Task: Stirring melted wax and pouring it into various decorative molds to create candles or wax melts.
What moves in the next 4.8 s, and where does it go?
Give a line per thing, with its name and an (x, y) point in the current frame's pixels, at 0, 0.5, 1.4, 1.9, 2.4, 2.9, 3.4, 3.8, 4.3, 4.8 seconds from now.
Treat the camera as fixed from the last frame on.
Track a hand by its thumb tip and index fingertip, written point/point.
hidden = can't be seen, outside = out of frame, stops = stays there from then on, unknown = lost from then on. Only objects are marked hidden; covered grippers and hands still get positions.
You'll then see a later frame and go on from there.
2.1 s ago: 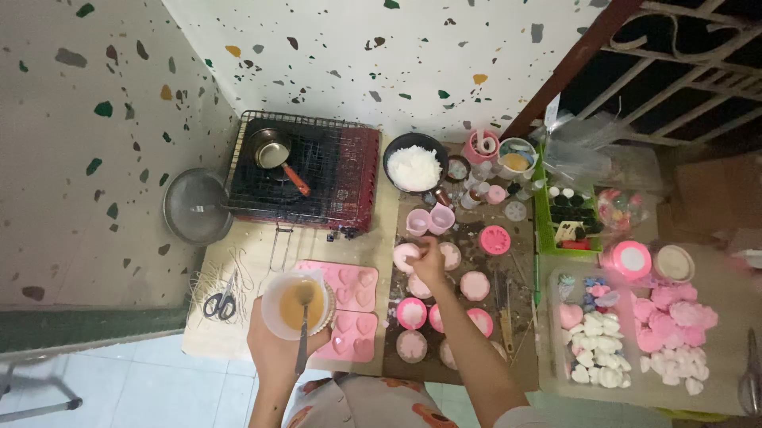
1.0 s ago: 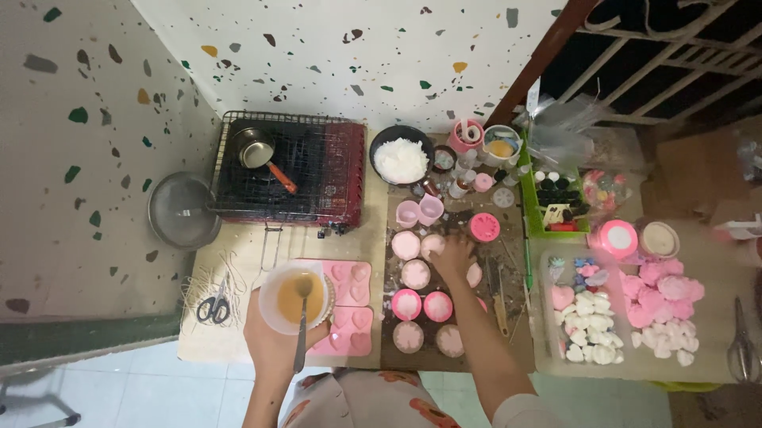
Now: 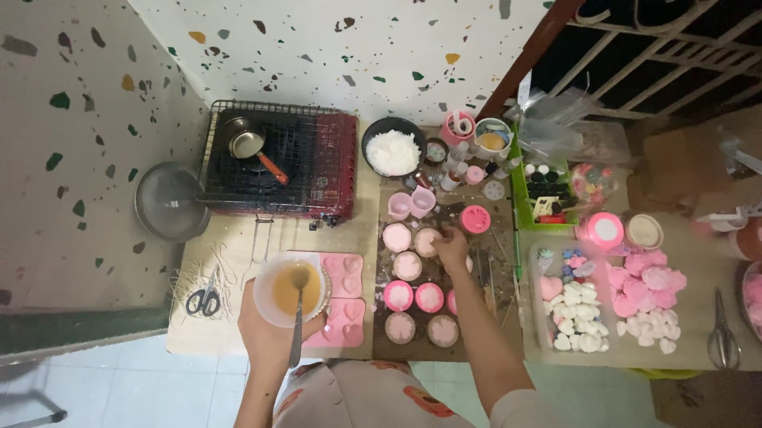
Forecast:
translucent plastic pouring cup: (289, 290) (292, 286) (291, 282) (286, 285) (290, 284) (319, 274) (331, 271) (333, 270) (342, 264) (351, 257)
long metal spoon: (299, 315) (300, 313) (298, 309) (294, 312) (297, 311) (323, 300) (333, 296) (334, 296) (342, 292) (348, 283)
hot pink round mold with pale center: (429, 297) (429, 297) (429, 297) (429, 297) (429, 297) (432, 299) (467, 276) (444, 288) (436, 302) (436, 302)
left hand: (323, 310)/(282, 281) (327, 311)/(286, 276) (321, 307)/(282, 276) (318, 310)/(281, 277) (322, 309)/(283, 277) (345, 301)/(311, 264) (357, 303)/(331, 261) (359, 300)/(330, 261) (367, 295)/(339, 253) (379, 287)/(352, 242)
right hand: (433, 241)/(444, 226) (399, 274)/(411, 254) (421, 258)/(424, 250) (419, 261)/(426, 254) (425, 284)/(433, 273) (435, 297)/(445, 286) (478, 276)/(479, 274) (450, 281)/(450, 279) (441, 311)/(447, 304) (429, 326)/(455, 309)

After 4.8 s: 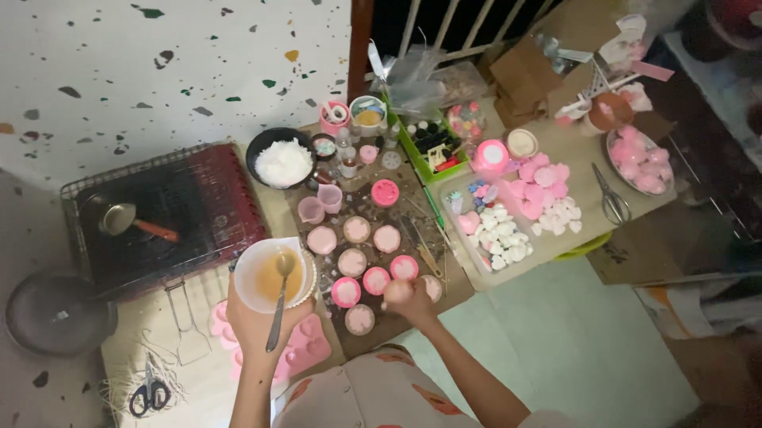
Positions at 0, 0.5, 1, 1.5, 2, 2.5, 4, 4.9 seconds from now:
translucent plastic pouring cup: (273, 275) (289, 269) (289, 272) (282, 273) (285, 271) (291, 267) (295, 280) (297, 273)
long metal spoon: (280, 300) (292, 297) (291, 300) (284, 302) (286, 298) (293, 297) (297, 312) (288, 299)
beige round mold with pink center: (399, 292) (417, 273) (400, 309) (398, 314) stops
beige round mold with pink center: (430, 288) (430, 288) (430, 288) (428, 288) (421, 275) (423, 294) hidden (387, 369)
left hand: (312, 291)/(269, 259) (326, 293)/(286, 255) (324, 292)/(283, 255) (320, 295)/(281, 259) (321, 293)/(287, 255) (326, 291)/(285, 259) (314, 309)/(271, 283) (318, 303)/(273, 279)
right hand: (389, 305)/(406, 280) (425, 280)/(432, 258) (408, 311)/(410, 288) (422, 295)/(442, 279) (430, 279)/(447, 259) (430, 292)/(436, 274) (308, 317)/(300, 305) (302, 319)/(290, 305)

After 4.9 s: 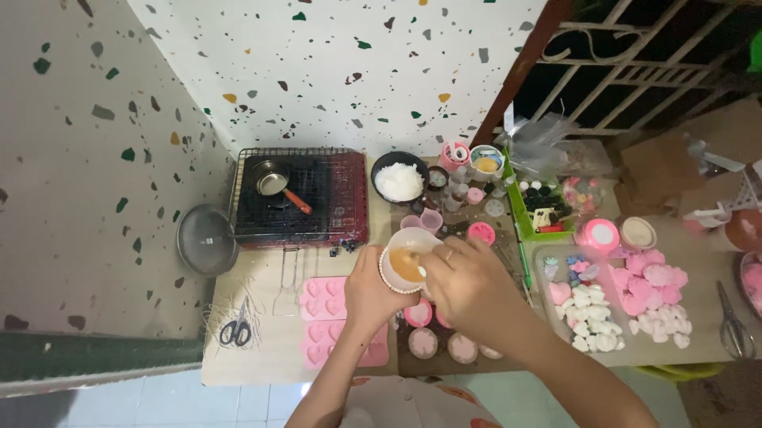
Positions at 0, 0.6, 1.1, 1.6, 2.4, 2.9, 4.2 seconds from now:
long metal spoon: (420, 264) (424, 283) (424, 280) (425, 275) (429, 278) (427, 274) (429, 261)
left hand: (420, 291)/(390, 257) (427, 285)/(398, 243) (427, 290)/(399, 243) (427, 285)/(401, 245) (428, 283)/(400, 242) (427, 286)/(404, 242) (423, 284)/(395, 243)
right hand: (426, 284)/(421, 269) (436, 305)/(430, 288) (432, 309)/(428, 298) (439, 318)/(423, 291) (442, 298)/(435, 279) (438, 290)/(437, 281) (441, 278)/(436, 262)

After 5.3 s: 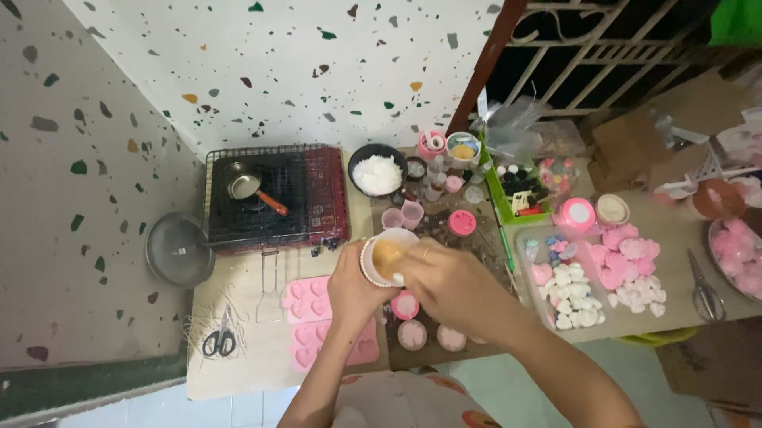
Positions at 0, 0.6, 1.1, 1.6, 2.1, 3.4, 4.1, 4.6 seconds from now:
translucent plastic pouring cup: (391, 257) (380, 267) (381, 276) (373, 284) (361, 285) (328, 319) (323, 304) (323, 303)
long metal spoon: (398, 264) (391, 276) (393, 293) (382, 302) (367, 299) (323, 332) (333, 309) (329, 298)
left hand: (402, 283)/(372, 243) (392, 295)/(356, 256) (395, 301)/(355, 267) (392, 306)/(346, 277) (382, 308)/(335, 279) (341, 343)/(305, 313) (341, 315)/(299, 295) (338, 309)/(302, 297)
right hand: (404, 290)/(399, 280) (404, 284)/(398, 272) (407, 300)/(402, 289) (399, 317)/(389, 308) (388, 319)/(373, 310) (338, 338)/(327, 327) (353, 317)/(344, 306) (345, 312)/(334, 301)

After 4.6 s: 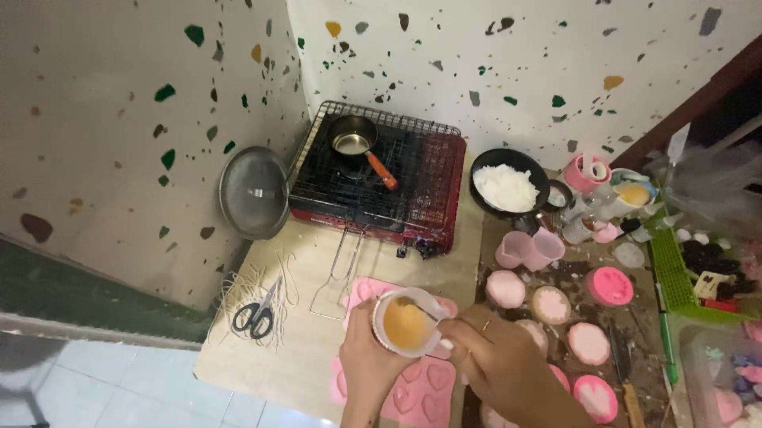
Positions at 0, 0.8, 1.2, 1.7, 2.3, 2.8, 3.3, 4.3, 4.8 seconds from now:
translucent plastic pouring cup: (410, 322) (408, 331) (396, 342) (376, 351) (365, 372) (365, 374) (370, 372) (347, 381) (335, 391)
long metal spoon: (436, 320) (448, 328) (449, 328) (444, 309) (423, 280) (410, 289) (406, 355) (433, 316) (408, 315)
left hand: (427, 339)/(384, 303) (412, 355)/(372, 313) (405, 365)/(361, 332) (389, 377)/(342, 348) (383, 393)/(336, 367) (383, 396)/(337, 369) (381, 399)/(335, 368) (364, 400)/(315, 378) (357, 405)/(303, 389)
right hand: (454, 349)/(444, 327) (477, 324)/(468, 323) (498, 309)/(484, 312) (488, 286)/(476, 294) (458, 266)/(451, 271) (437, 299)/(431, 295) (456, 360)/(444, 356) (479, 299)/(469, 304) (447, 317)/(438, 314)

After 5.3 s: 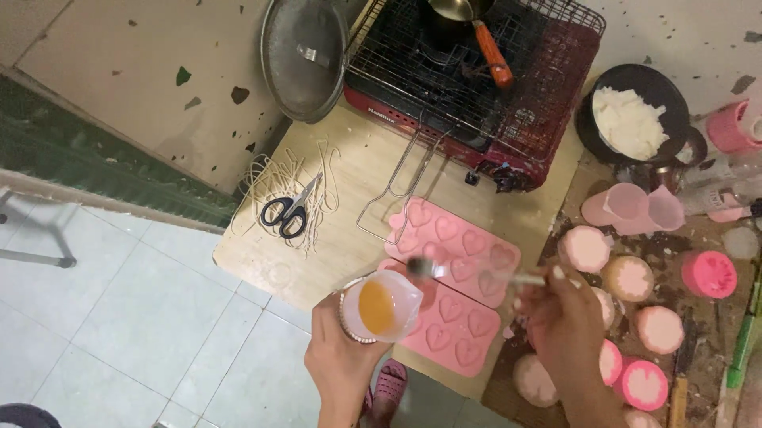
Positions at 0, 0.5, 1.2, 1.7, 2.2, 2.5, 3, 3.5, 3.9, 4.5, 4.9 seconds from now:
translucent plastic pouring cup: (381, 307) (416, 297) (383, 298) (382, 299) (391, 302) (401, 303) (421, 303) (413, 297) (408, 305) (421, 301) (444, 312)
long metal spoon: (481, 275) (480, 295) (507, 264) (506, 257) (500, 241) (493, 245) (470, 313) (505, 291) (516, 241) (526, 298) (472, 342)
left hand: (396, 327)/(347, 291) (413, 327)/(376, 277) (397, 323)/(352, 282) (396, 322)/(352, 284) (405, 329)/(360, 287) (410, 329)/(369, 285) (415, 330)/(382, 280) (417, 329)/(378, 279) (412, 332)/(372, 287) (421, 331)/(388, 282) (438, 340)/(404, 286)
right hand: (560, 276)/(542, 274) (536, 297)/(520, 296) (568, 270)/(548, 269) (566, 267)/(547, 265) (549, 267)/(536, 261) (531, 281)/(524, 270) (517, 344)/(504, 336) (578, 298)/(561, 296) (574, 255)/(558, 253) (613, 303)/(591, 300) (498, 384)/(494, 355)

